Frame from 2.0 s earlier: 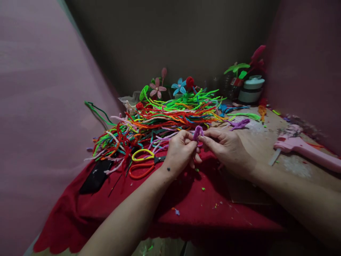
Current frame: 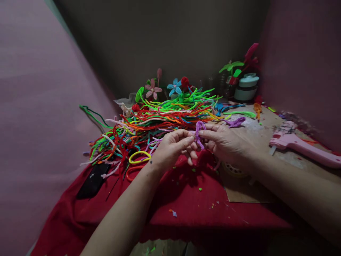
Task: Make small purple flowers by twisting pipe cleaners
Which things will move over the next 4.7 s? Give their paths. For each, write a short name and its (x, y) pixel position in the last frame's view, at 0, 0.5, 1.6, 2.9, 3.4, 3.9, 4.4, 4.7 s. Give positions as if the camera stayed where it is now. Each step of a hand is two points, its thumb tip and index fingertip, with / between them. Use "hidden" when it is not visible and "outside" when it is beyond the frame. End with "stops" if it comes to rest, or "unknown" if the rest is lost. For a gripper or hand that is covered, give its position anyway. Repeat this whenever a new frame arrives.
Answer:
purple pipe cleaner petal: (200, 132) (198, 135) (193, 134) (191, 140) (189, 141) (190, 143) (189, 144) (191, 145)
left hand: (196, 138)/(195, 141) (199, 140)/(196, 145) (196, 140)/(191, 147) (194, 143)/(194, 147) (190, 146)/(189, 143) (189, 147)/(189, 149) (191, 149)/(191, 148) (196, 142)/(192, 143)
right hand: (197, 134)/(199, 136) (194, 148)/(194, 142) (195, 136)/(190, 139) (195, 145)/(193, 152) (196, 146)/(193, 146) (196, 147)/(194, 148) (192, 151)/(191, 150) (192, 147)/(193, 148)

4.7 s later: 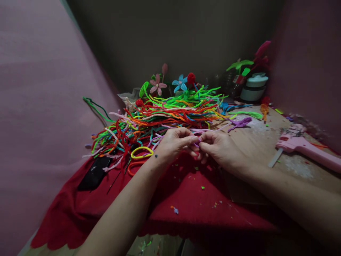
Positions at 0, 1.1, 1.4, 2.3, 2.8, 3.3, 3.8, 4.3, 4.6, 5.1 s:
purple pipe cleaner petal: (196, 143) (194, 141) (195, 138) (199, 132) (201, 133) (201, 133) (197, 132) (200, 134) (201, 137) (200, 140)
left hand: (201, 140)/(196, 141) (202, 143)/(196, 145) (203, 142)/(198, 142) (198, 139)/(199, 141) (197, 138)/(199, 142) (203, 141)/(201, 147) (204, 139)/(198, 145) (204, 140)/(199, 145) (204, 142)/(198, 148) (204, 144)/(198, 151)
right hand: (196, 145)/(197, 146) (194, 144)/(197, 149) (195, 141)/(199, 148) (199, 136)/(200, 139) (200, 137)/(198, 137) (199, 138)/(198, 138) (199, 135)/(200, 139) (198, 139)/(203, 145) (202, 132)/(200, 134) (201, 133)/(203, 139)

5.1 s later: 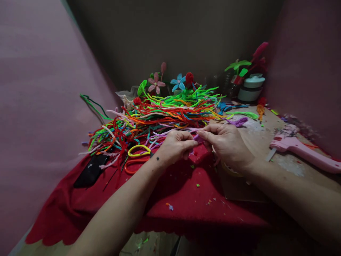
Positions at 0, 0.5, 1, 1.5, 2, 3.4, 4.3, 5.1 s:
purple pipe cleaner petal: (196, 139) (198, 140) (198, 134) (197, 134) (198, 136) (197, 134) (197, 129) (194, 138)
left hand: (199, 143)/(194, 150) (200, 145)/(193, 150) (199, 140)/(194, 147) (199, 139)/(194, 146) (202, 141)/(196, 147) (196, 136)/(194, 145) (195, 131)/(194, 134) (194, 135)/(196, 137)
right hand: (197, 132)/(199, 138) (198, 129)/(202, 140) (197, 136)/(200, 142) (198, 130)/(197, 135) (199, 129)/(199, 130) (198, 131)/(200, 137) (194, 134)/(194, 141) (189, 144)/(195, 151)

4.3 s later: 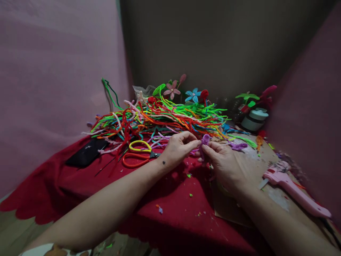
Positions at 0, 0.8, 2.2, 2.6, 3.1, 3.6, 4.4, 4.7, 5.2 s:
purple pipe cleaner petal: (205, 142) (199, 149) (200, 151) (204, 143) (203, 146) (204, 149) (205, 148) stops
left hand: (202, 142)/(200, 145) (200, 146)/(201, 148) (203, 146)/(198, 153) (200, 139)/(199, 141) (202, 148)/(201, 149) (200, 149)/(198, 153) (201, 149)/(202, 154) (201, 149)/(201, 156) (196, 155)/(196, 156)
right hand: (201, 145)/(199, 151) (194, 153)/(197, 161) (192, 157)/(196, 164) (200, 149)/(201, 154) (203, 147)/(198, 150) (200, 151)/(201, 154) (201, 148)/(201, 150) (201, 147)/(200, 154) (201, 150)/(204, 156)

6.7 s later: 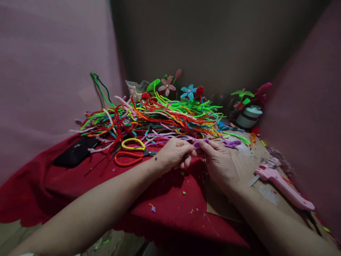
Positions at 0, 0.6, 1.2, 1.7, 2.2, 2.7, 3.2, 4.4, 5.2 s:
purple pipe cleaner petal: (199, 144) (200, 145) (200, 143) (234, 131) (231, 140) stops
long purple pipe cleaner: hidden hidden hidden hidden (175, 148) (175, 148) (175, 148) (206, 145) (211, 148)
left hand: (196, 147)/(196, 157) (197, 150)/(193, 159) (196, 149)/(192, 154) (227, 135)/(222, 140) (199, 131)/(198, 134) (164, 132)/(170, 133) (170, 130)/(172, 131) (198, 150)/(193, 157) (194, 166)/(182, 167)
right hand: (199, 140)/(197, 146) (200, 140)/(200, 145) (208, 137)/(200, 142) (182, 177)/(188, 185) (179, 187)/(186, 192) (177, 186)/(188, 192) (189, 156)/(186, 143) (240, 121)/(238, 122) (252, 119)/(256, 116)

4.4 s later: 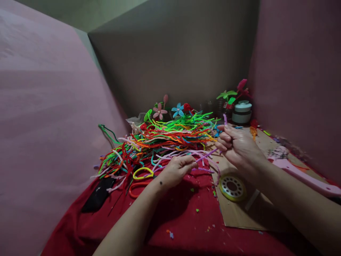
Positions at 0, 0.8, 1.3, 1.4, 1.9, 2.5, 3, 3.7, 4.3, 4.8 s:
long purple pipe cleaner: (212, 151) (219, 153) (223, 153) (224, 150) (218, 105) (226, 139) (238, 137) (246, 140) (240, 146) (229, 147)
scissors with yellow and orange handles: (143, 181) (143, 181) (143, 181) (143, 181) (143, 181) (143, 181) (143, 181) (149, 182) (168, 188) (179, 193)
left hand: (197, 164)/(195, 171) (198, 181)/(187, 185) (200, 184)/(198, 190) (198, 184)/(197, 189) (193, 160)/(196, 167) (197, 163)/(198, 167) (193, 161)/(195, 167) (149, 183)/(152, 172) (165, 193)/(168, 177) (173, 197)/(178, 182)
right hand: (225, 125)/(222, 127) (236, 119)/(237, 117) (254, 106)/(259, 108) (261, 101)/(266, 105) (204, 150)/(203, 146) (197, 155)/(199, 159) (197, 161)/(198, 161) (197, 165)/(196, 166) (196, 162)/(196, 165) (196, 161)/(195, 165)

